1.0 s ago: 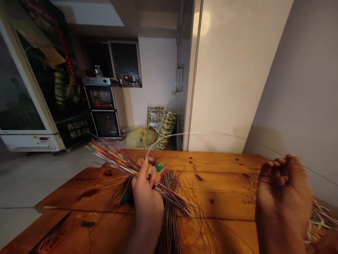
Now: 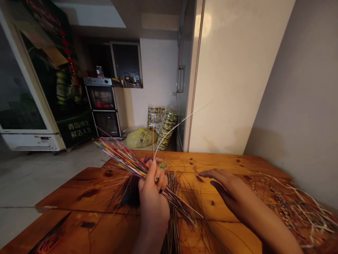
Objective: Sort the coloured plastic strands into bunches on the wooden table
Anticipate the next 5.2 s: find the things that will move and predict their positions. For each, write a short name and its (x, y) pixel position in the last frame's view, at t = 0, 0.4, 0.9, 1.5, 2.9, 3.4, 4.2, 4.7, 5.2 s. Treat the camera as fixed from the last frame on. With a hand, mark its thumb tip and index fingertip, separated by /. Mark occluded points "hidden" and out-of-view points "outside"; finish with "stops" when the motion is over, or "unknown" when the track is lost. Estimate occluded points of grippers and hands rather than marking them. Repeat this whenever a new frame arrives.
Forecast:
bundle of multicoloured plastic strands: (148, 178) (173, 185) (181, 192) (180, 185) (180, 184) (181, 183) (186, 186) (160, 181) (158, 180)
white plastic strand: (164, 138) (204, 160) (211, 164) (215, 165) (246, 165) (238, 169) (238, 169) hidden hidden
thin orange-brown plastic strand: hidden (204, 141) (219, 141) (216, 143) (214, 145) (215, 145) hidden hidden hidden
dark brown plastic strand: (153, 148) (193, 157) (203, 158) (202, 160) (202, 160) (202, 161) (208, 164) hidden hidden
left hand: (157, 159)/(159, 163) (186, 172)/(188, 176) (193, 178)/(199, 182) (194, 174)/(197, 180) (196, 175)/(196, 180) (196, 174)/(195, 173) (200, 176)/(201, 181) (166, 161)/(169, 166) (166, 159)/(167, 163)
right hand: (214, 183)/(201, 178) (208, 166)/(198, 166) (214, 164)/(208, 167) (214, 163)/(213, 170) (209, 168)/(209, 168) (202, 171)/(201, 171) (210, 170)/(211, 173) (232, 161)/(234, 165) (204, 190)/(206, 197)

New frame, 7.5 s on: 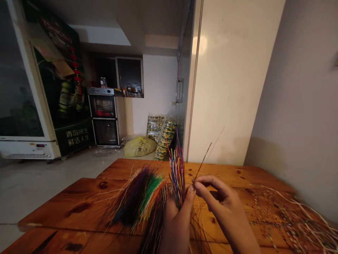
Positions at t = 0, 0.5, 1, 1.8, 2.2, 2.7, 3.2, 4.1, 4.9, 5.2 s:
bundle of multicoloured plastic strands: (179, 200) (174, 196) (165, 192) (176, 198) (181, 200) (183, 201) (185, 203) (183, 201) (181, 200) (180, 199)
thin orange-brown plastic strand: (202, 168) (214, 176) (229, 185) hidden hidden hidden hidden hidden hidden hidden
dark brown plastic strand: (199, 172) (191, 169) (173, 168) (196, 173) (200, 175) (203, 178) (210, 180) stops
left hand: (192, 189)/(190, 187) (187, 183)/(192, 192) (178, 176)/(179, 184) unknown

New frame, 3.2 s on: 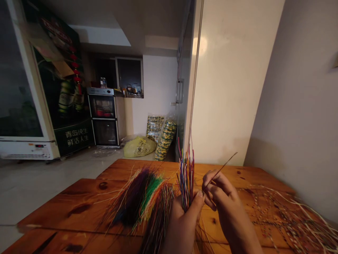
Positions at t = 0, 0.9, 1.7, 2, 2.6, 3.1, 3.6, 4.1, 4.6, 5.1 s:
bundle of multicoloured plastic strands: (186, 203) (184, 201) (182, 200) (181, 199) (181, 200) (183, 202) (185, 202) (176, 198) (182, 201) (162, 195)
dark brown plastic strand: (211, 180) (210, 178) (210, 178) (210, 179) (213, 177) (215, 180) (216, 182) (200, 168) (233, 170) (241, 168)
left hand: (203, 192)/(202, 203) (200, 193)/(200, 200) (200, 191)/(194, 200) (199, 191)/(194, 200) (199, 191)/(193, 200) (203, 191)/(197, 202) (204, 193)/(207, 208) (192, 186)/(192, 199) (198, 190)/(201, 199) (172, 179)/(177, 184)
right hand: (207, 182)/(206, 186) (207, 181)/(204, 183) (202, 185)/(204, 190) (203, 185)/(202, 188) (201, 184)/(202, 188) (204, 185)/(207, 188) (229, 177)/(233, 179) (211, 175)/(202, 171) (232, 171)/(226, 171) (245, 168)/(237, 168)

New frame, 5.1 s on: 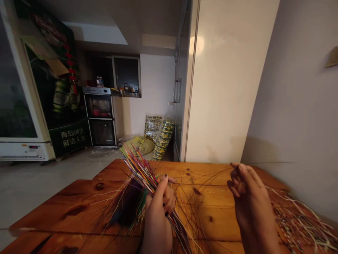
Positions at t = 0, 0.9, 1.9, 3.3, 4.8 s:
bundle of multicoloured plastic strands: (157, 195) (184, 202) (181, 197) (182, 200) (181, 200)
left hand: (168, 178)/(172, 184) (202, 196)/(196, 215) (196, 187)/(191, 201) (196, 188)/(192, 200) (194, 187)/(191, 203)
right hand: (239, 167)/(232, 166) (192, 183)/(190, 186) (198, 180)/(201, 191) (196, 185)/(199, 191) (198, 181)/(200, 190)

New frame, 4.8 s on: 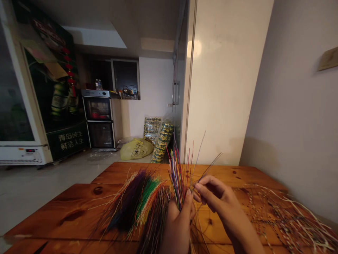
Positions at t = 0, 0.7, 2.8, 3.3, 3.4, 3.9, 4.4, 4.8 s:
grey-blue plastic strands: (202, 176) (200, 172) (200, 170) (203, 174) (203, 175) (203, 176) (215, 178) (220, 179)
right hand: (196, 184)/(199, 192) (199, 179)/(198, 184) (195, 186)/(193, 194) (194, 186)/(198, 196) (195, 186)/(199, 196) (193, 187)/(197, 195) (195, 187)/(200, 191) (211, 182)/(213, 184)

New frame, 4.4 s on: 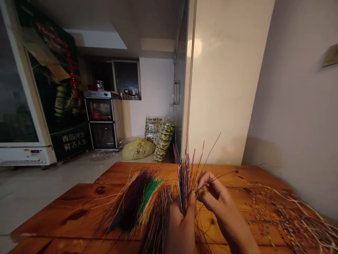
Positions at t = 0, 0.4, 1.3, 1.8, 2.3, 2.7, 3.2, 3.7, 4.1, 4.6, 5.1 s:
bundle of multicoloured plastic strands: (184, 206) (185, 208) (176, 203) (172, 202) (169, 200) (170, 201) (189, 206) (192, 208) (189, 205) (183, 204) (181, 202)
grey-blue plastic strands: (217, 177) (222, 178) (205, 164) (235, 167) (211, 174) hidden hidden hidden hidden hidden hidden
yellow plastic strands: hidden hidden hidden hidden (171, 168) (172, 165) (190, 168) (211, 170) (230, 173) (243, 171) (226, 170)
left hand: (195, 193)/(194, 192) (197, 191)/(197, 199) (188, 188)/(187, 194) (183, 185)/(187, 196) (183, 183)/(185, 197) (182, 183)/(182, 204) (204, 195)/(198, 211) (205, 197)/(204, 212) (202, 194)/(204, 206) (199, 191)/(200, 202) (195, 189)/(196, 198)
right hand: (197, 187)/(202, 191) (212, 181)/(215, 183) (191, 182)/(191, 188) (226, 170)/(226, 177) (207, 177)/(211, 190) (207, 194)/(211, 204) (197, 187)/(194, 190) (200, 188)/(200, 198) (227, 175)/(223, 183) (244, 170)/(240, 175) (212, 176)/(211, 184)

